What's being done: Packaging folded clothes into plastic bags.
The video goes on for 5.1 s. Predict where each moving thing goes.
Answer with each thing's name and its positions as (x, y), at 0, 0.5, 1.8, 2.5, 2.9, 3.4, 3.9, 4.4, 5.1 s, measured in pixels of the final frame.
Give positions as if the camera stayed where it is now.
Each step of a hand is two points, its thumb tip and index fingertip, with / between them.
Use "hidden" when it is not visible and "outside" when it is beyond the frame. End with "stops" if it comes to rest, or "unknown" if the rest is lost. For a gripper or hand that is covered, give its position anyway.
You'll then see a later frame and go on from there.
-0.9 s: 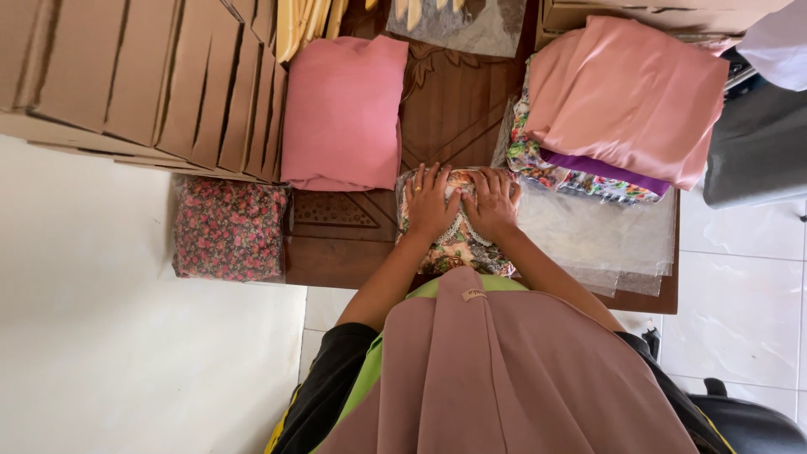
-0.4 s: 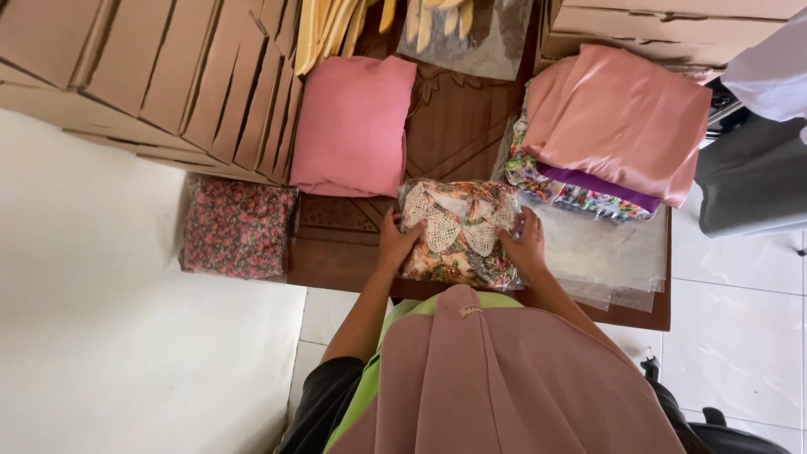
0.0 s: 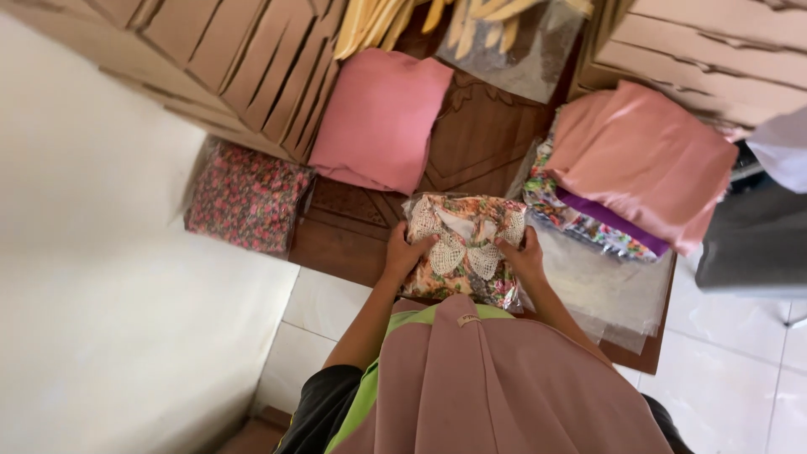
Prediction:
bagged floral garment with lace collar: (463, 251) (402, 277) (243, 202) (231, 207) stops
clear plastic bag: (511, 45) (511, 45) (511, 45) (511, 45) (511, 45) (511, 45) (511, 45) (511, 45) (512, 111)
left hand: (435, 237)/(423, 227) (369, 290)/(354, 286) (231, 184)/(190, 164) (310, 258)/(309, 234) (382, 267)/(390, 247) (511, 301)/(524, 285) (534, 292)/(548, 260) (534, 170)/(541, 146) (486, 201)/(485, 181)
right hand: (496, 241)/(510, 233) (429, 256)/(429, 225) (279, 220)/(291, 220) (327, 217)/(324, 215) (396, 247)/(390, 236) (560, 280)/(566, 270) (569, 299)/(580, 282) (512, 261)/(513, 256) (503, 261)/(505, 256)

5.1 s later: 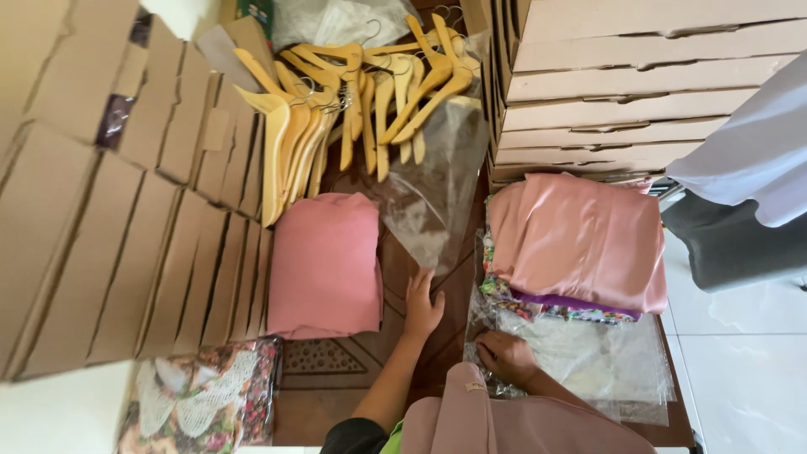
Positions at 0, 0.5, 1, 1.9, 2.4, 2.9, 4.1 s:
clear plastic bag: (435, 189) (433, 266) (410, 263) (393, 284) (399, 255) (374, 257) (392, 319)
left hand: (440, 290)/(431, 270) (381, 347)/(373, 355) (317, 353)/(305, 365) (289, 264)/(279, 248) (405, 327)/(399, 301) (354, 288)/(372, 272) (388, 393)/(392, 382)
right hand: (479, 346)/(479, 340) (473, 306)/(481, 278) (464, 251)/(467, 235) (470, 295)/(480, 264) (459, 261)/(453, 260) (415, 362)/(395, 364) (481, 359)/(460, 355)

